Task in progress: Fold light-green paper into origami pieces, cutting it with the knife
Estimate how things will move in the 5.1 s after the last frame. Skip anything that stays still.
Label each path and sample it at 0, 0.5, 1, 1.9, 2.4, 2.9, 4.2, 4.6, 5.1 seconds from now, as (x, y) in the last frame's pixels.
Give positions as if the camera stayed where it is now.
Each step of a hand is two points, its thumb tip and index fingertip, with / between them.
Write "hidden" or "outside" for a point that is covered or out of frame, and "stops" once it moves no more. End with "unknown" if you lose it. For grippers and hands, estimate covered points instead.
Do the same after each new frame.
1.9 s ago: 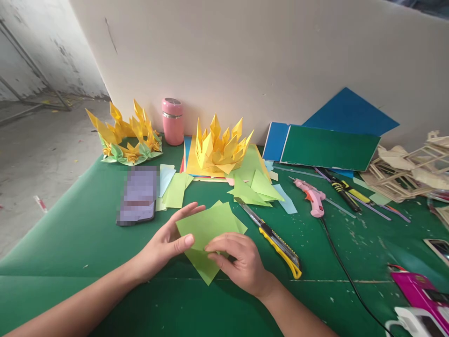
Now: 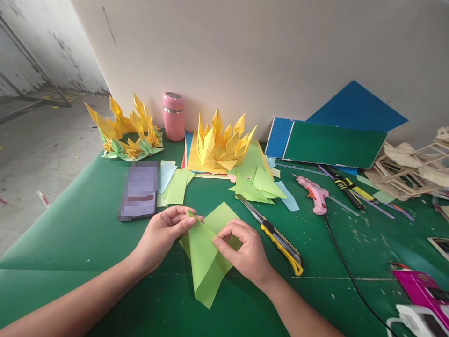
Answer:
light-green paper sheet: (206, 255) (206, 256) (207, 256) (209, 256) (214, 254) (214, 258) (211, 220) (209, 221) (212, 226)
left hand: (201, 216)/(194, 216) (201, 217)/(194, 218) (197, 211)/(191, 219) (197, 212)/(188, 220) (196, 212)/(187, 218) (193, 228)/(199, 227) (193, 229)/(201, 235) stops
right hand: (216, 236)/(221, 248) (217, 234)/(222, 247) (217, 233)/(222, 248) (217, 235)/(222, 248) (220, 230)/(221, 241) (216, 234)/(217, 244) (202, 251)/(193, 245) (211, 248)/(202, 250) (237, 236)/(222, 232)

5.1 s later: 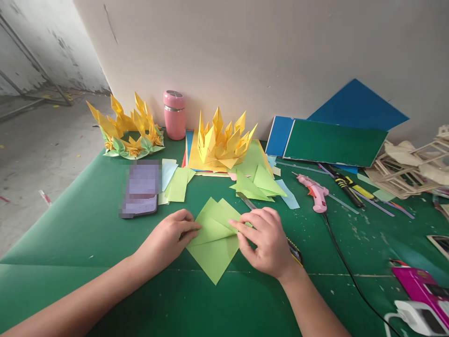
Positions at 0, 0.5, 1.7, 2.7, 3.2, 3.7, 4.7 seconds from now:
light-green paper sheet: (213, 223) (212, 222) (223, 213) (240, 204) (221, 247) (214, 236) (215, 228)
left hand: (196, 228)/(203, 231) (196, 233)/(202, 230) (206, 237)/(204, 218) (202, 227)/(200, 210) (192, 216)/(198, 226) (201, 223)/(203, 217) (203, 222)/(214, 227)
right hand: (238, 233)/(223, 229) (238, 232)/(244, 249) (222, 228)/(221, 237) (235, 221)/(233, 227) (236, 237)/(226, 241) (244, 234)/(219, 237) (228, 230)/(232, 242)

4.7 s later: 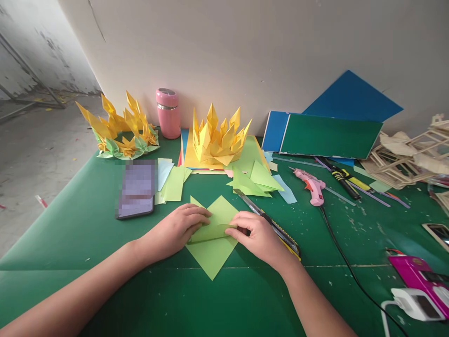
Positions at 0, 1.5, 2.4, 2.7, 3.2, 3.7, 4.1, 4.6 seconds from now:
yellow and black utility knife: (274, 227) (274, 227) (274, 227) (274, 227) (274, 227) (274, 227) (274, 227) (266, 219)
left hand: (200, 220)/(212, 225) (207, 220)/(212, 224) (209, 221)/(214, 225) (209, 221)/(214, 225) (208, 221)/(214, 226) (209, 222)/(213, 227) (210, 228)/(212, 226) (210, 233)/(211, 217)
right hand: (226, 228)/(229, 239) (225, 222)/(236, 228) (239, 228)/(232, 237) (234, 233)/(224, 239) (211, 243)/(201, 245) (226, 239)/(213, 244) (252, 230)/(241, 237) (256, 216)/(256, 212)

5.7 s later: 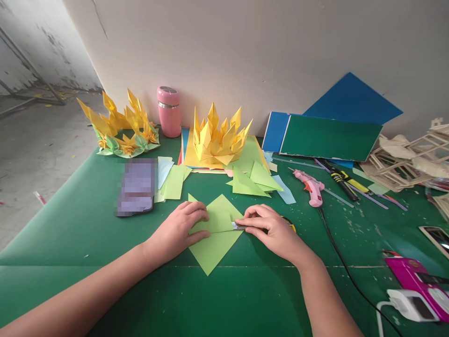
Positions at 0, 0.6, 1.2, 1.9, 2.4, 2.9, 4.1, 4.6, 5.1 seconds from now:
light-green paper sheet: (215, 221) (215, 222) (213, 223) (212, 222) (211, 222) (211, 224) (208, 231) (212, 204) (264, 178)
yellow and black utility knife: (270, 224) (270, 226) (263, 234) (254, 241) (249, 242) (243, 243) (261, 224) stops
light-green paper strip: hidden hidden hidden hidden hidden hidden hidden (171, 183) (179, 188)
left hand: (209, 231)/(208, 223) (207, 226)/(208, 223) (201, 220)/(209, 224) (199, 218)/(209, 223) (199, 219)/(208, 223) (199, 219)/(208, 224) (199, 226)/(207, 225) (192, 204)/(196, 204) (174, 193)/(182, 187)
right hand: (244, 225)/(231, 223) (242, 227)/(230, 227) (246, 232)/(232, 229) (235, 235)/(222, 234) (230, 237)/(217, 236) (226, 239)/(215, 239) (210, 251)/(205, 225) (241, 217)/(231, 220) (267, 200)/(265, 187)

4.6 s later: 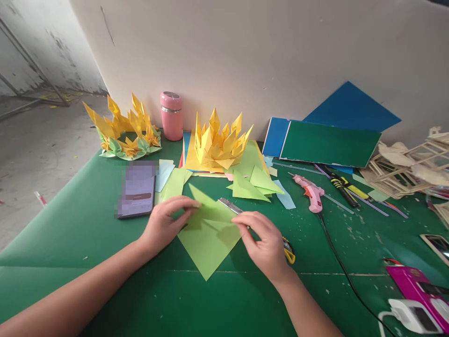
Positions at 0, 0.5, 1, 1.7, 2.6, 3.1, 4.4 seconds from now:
light-green paper sheet: (213, 208) (265, 183) (257, 185) stops
light-green paper sheet: (210, 243) (210, 243) (219, 237) (216, 242) (220, 224) (224, 228) (207, 218)
light-green paper strip: (173, 186) (181, 191) (175, 188) stops
left hand: (193, 208)/(197, 207) (175, 195)/(183, 190) (210, 244)/(219, 224) (201, 232)/(219, 232) (200, 221)/(204, 214) (205, 225)/(209, 224) (202, 208)/(202, 199)
right hand: (242, 222)/(231, 224) (267, 205)/(266, 191) (251, 217)/(240, 210) (237, 222)/(235, 200) (245, 218)/(247, 204) (245, 223)/(237, 207) (226, 230)/(224, 214)

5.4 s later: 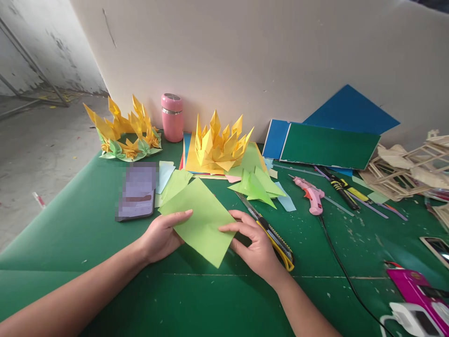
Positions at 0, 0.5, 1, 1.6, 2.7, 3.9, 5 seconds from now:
light-green paper sheet: (202, 221) (204, 224) (206, 216) (198, 257) (222, 248) (226, 257) (226, 259)
left hand: (194, 209)/(206, 198) (197, 207)/(205, 202) (196, 209)/(210, 204) (202, 227)/(209, 213) (218, 235)/(210, 224) (212, 241)/(224, 249) (215, 241)/(224, 245)
right hand: (228, 237)/(218, 229) (229, 244)/(213, 235) (228, 227)/(236, 244) (227, 249)/(241, 256) (222, 233)/(217, 230) (232, 222)/(230, 228) (225, 228)/(231, 238)

